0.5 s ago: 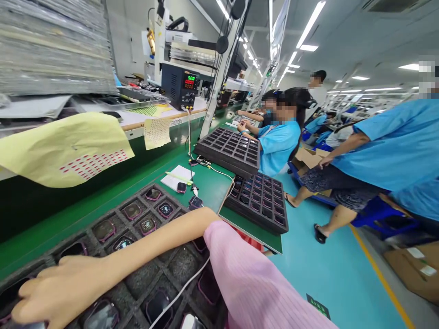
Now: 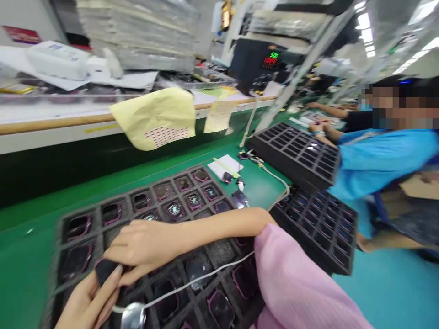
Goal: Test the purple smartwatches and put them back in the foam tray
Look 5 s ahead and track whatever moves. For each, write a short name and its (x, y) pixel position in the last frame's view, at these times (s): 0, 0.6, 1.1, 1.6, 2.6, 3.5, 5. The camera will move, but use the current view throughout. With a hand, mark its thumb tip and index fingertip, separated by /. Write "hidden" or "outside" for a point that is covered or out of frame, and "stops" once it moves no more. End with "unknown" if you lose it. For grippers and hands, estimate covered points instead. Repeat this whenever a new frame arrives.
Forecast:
purple smartwatch: (75, 260) (75, 260) (75, 260) (75, 260) (75, 260) (105, 240) (86, 236)
black watch charger with white cable: hidden (113, 264) (110, 267) (115, 266) (111, 265) (101, 269) (91, 261)
right hand: (117, 277)/(115, 259) (117, 264)/(101, 252) (118, 267)/(100, 249) (120, 269)/(103, 250) (66, 266)/(73, 244) (115, 245)/(92, 237) (71, 249)/(74, 236)

